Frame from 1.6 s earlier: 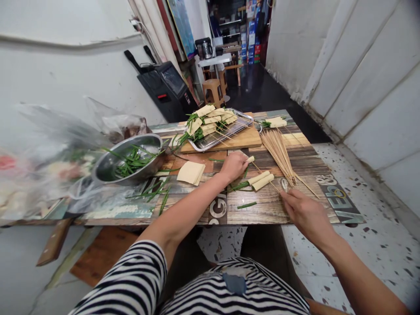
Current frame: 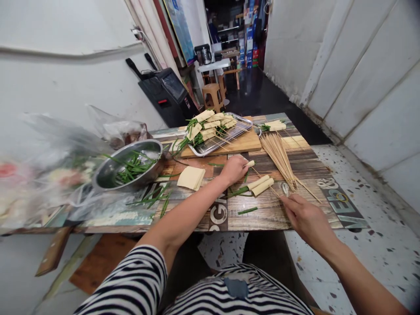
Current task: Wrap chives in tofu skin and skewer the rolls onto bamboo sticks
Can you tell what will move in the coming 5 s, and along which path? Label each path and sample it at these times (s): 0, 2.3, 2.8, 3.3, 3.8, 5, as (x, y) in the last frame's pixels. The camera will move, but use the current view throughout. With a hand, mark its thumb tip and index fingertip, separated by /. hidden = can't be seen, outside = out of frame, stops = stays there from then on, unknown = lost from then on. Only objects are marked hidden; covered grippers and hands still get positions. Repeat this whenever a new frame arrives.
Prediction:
bamboo skewer with tofu rolls: (262, 185) (249, 172) hidden hidden hidden hidden
tofu skin sheet: (192, 178) (192, 178) (192, 178) (192, 178) (192, 178) (191, 162)
left hand: (251, 165)/(247, 169) (221, 200)/(228, 191) (152, 243)/(146, 232) (141, 236)/(134, 224) (144, 236)/(145, 225) (161, 209)/(165, 206)

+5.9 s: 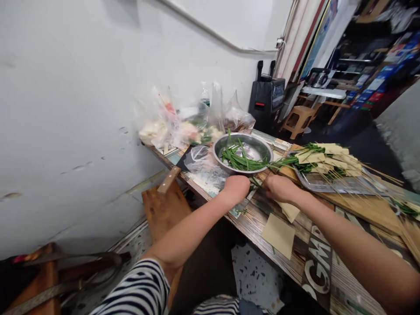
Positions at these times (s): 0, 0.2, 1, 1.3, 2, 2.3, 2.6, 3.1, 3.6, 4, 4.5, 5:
bunch of green chives: hidden hidden (223, 140) (227, 143) (244, 135) (247, 137) (247, 137) (244, 136) (240, 139) (247, 136) stops
right hand: (270, 191)/(269, 192) (278, 179)/(279, 184) unknown

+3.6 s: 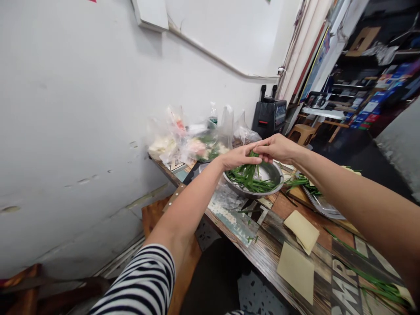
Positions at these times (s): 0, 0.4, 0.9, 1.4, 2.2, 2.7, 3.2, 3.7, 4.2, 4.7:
bunch of green chives: (252, 160) (259, 157) (258, 162) (259, 160) (294, 214) outside (324, 269) (313, 273) (303, 275) (300, 276)
left hand: (263, 160)/(268, 147) (265, 156)/(264, 159) (263, 165)/(263, 168) (266, 157)/(265, 152) (309, 224)/(320, 210) outside (334, 270)/(332, 270) (306, 276)/(309, 283) (295, 277)/(296, 283) (294, 283)/(296, 282)
right hand: (253, 151)/(254, 154) (252, 147)/(262, 151) (266, 147)/(269, 150) (261, 169)/(261, 174) (308, 222)/(297, 194) outside/(334, 307) (334, 274)/(328, 266) (324, 288)/(314, 285) (318, 298)/(302, 286) (308, 296)/(307, 300)

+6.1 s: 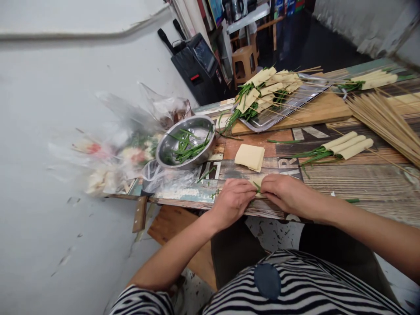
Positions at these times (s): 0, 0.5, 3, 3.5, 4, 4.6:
tofu skin sheet: (257, 183) (254, 184) (250, 187) stops
bunch of green chives: (257, 187) (259, 192) (253, 195) (252, 193) hidden hidden
left hand: (255, 196)/(259, 197) (254, 198)/(259, 197) (253, 206)/(256, 199) (253, 203)/(257, 198) (252, 201)/(252, 196) (251, 194)/(251, 197)

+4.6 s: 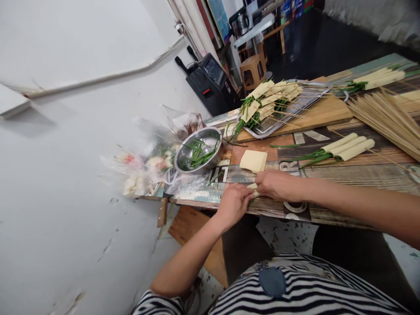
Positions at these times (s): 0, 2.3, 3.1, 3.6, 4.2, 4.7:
bamboo skewer with tofu rolls: (352, 146) (352, 146) (352, 146) (356, 170) (364, 182) (365, 184)
tofu skin roll with chives: (341, 141) (341, 141) (341, 141) (342, 162) (346, 174) (348, 176)
tofu skin sheet: (253, 188) (253, 188) (257, 182) (278, 172) (327, 152) (329, 153)
left hand: (254, 195)/(254, 198) (249, 192)/(250, 195) (253, 187)/(249, 189) (275, 178)/(271, 181) (324, 157)/(312, 161) (326, 158)/(315, 164)
right hand: (260, 194)/(268, 197) (254, 188)/(260, 190) (346, 158)/(352, 166) (397, 188)/(393, 194) outside/(400, 196) outside/(402, 199)

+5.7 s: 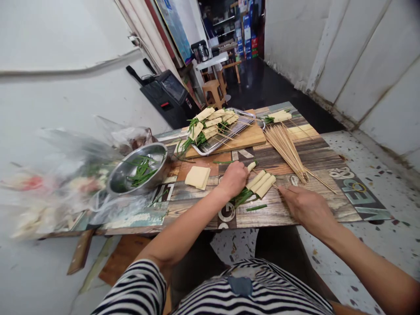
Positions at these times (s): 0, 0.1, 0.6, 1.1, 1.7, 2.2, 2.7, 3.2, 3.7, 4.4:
bamboo skewer with tofu rolls: (263, 183) (258, 178) (265, 176) (240, 181) (240, 181) (240, 181) (240, 181) (240, 181) (240, 181) hidden
tofu skin roll with chives: (257, 179) (252, 175) (259, 172) hidden hidden hidden hidden (229, 180) (229, 180) hidden
tofu skin sheet: (250, 167) (250, 167) (254, 168) hidden hidden hidden hidden (227, 176) (227, 176) hidden
tofu skin sheet: (198, 177) (198, 177) (198, 177) (198, 177) (198, 177) (198, 177) (189, 174) (163, 197) (159, 212) (159, 212)
left hand: (250, 172)/(245, 176) (250, 172)/(245, 176) (246, 180)/(250, 178) (176, 223)/(180, 215) (158, 233)/(166, 227) (187, 182)/(191, 183) (185, 178)/(188, 178) (163, 211)/(166, 198) (182, 234)/(184, 215) (148, 226)/(151, 210)
right hand: (283, 194)/(279, 194) (278, 188)/(274, 189) (283, 186)/(280, 186) (223, 189)/(224, 184) (152, 179)/(157, 171) (160, 165)/(170, 164) (192, 178)/(198, 182) (177, 202)/(183, 203) (143, 164)/(151, 161) (141, 158)/(147, 158)

